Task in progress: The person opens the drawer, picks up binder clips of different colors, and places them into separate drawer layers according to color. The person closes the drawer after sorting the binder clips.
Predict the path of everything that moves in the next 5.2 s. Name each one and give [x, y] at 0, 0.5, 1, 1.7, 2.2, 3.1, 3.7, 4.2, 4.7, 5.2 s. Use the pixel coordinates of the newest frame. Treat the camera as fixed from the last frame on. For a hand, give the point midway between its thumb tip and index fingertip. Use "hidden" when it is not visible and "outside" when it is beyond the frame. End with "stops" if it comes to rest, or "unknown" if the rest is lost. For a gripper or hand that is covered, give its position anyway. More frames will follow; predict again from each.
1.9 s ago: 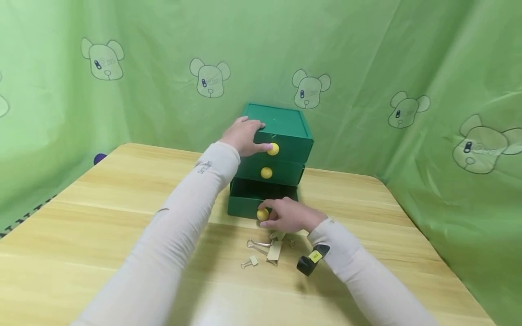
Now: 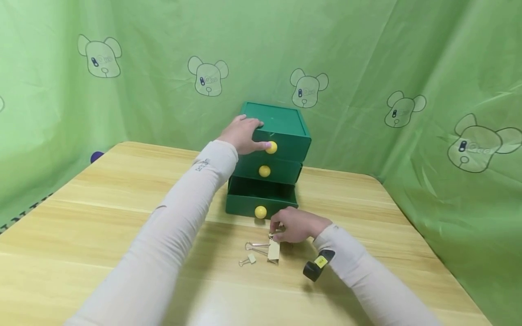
pale yellow binder clip: [274, 235] [274, 233] [274, 230] [271, 225] [273, 227] [270, 223] [271, 222] [272, 216] [273, 212] [274, 205]
right hand: [286, 236] [287, 232] [288, 230] [285, 226] [287, 228] [283, 224] [282, 224] [282, 217] [283, 212] [284, 205]

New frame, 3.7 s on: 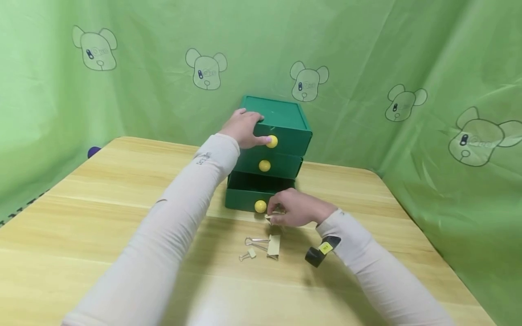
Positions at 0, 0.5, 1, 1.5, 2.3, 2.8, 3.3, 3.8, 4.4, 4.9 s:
pale yellow binder clip: [271, 216] [272, 211] [273, 207] [274, 199] [275, 190] [275, 185] [276, 191] [276, 191] [276, 191] hidden
right hand: [282, 219] [282, 211] [283, 207] [284, 200] [286, 190] [287, 183] [287, 175] [300, 140] [300, 128] [302, 129]

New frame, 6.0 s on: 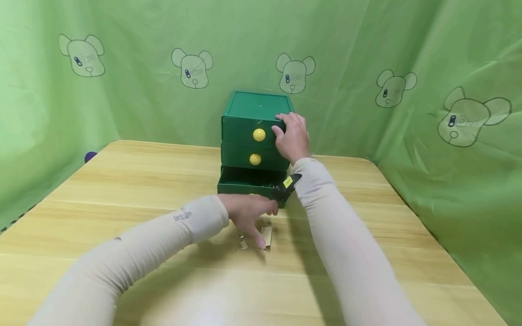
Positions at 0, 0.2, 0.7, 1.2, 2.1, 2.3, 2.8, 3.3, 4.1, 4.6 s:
large pale yellow binder clip: [266, 236] [266, 236] [267, 218] [254, 182] [255, 179] stops
small pale yellow binder clip: [243, 245] [243, 245] [243, 245] [243, 245] [243, 245] [243, 245] [243, 241] [243, 220] [247, 183] hidden
left hand: [285, 228] [285, 239] [281, 222] [271, 186] [265, 180] [268, 204] [255, 239] [258, 221] [251, 167] [237, 169]
right hand: [287, 120] [286, 121] [286, 121] [287, 121] [287, 121] [287, 122] [287, 121] [288, 122] [288, 122] [294, 157]

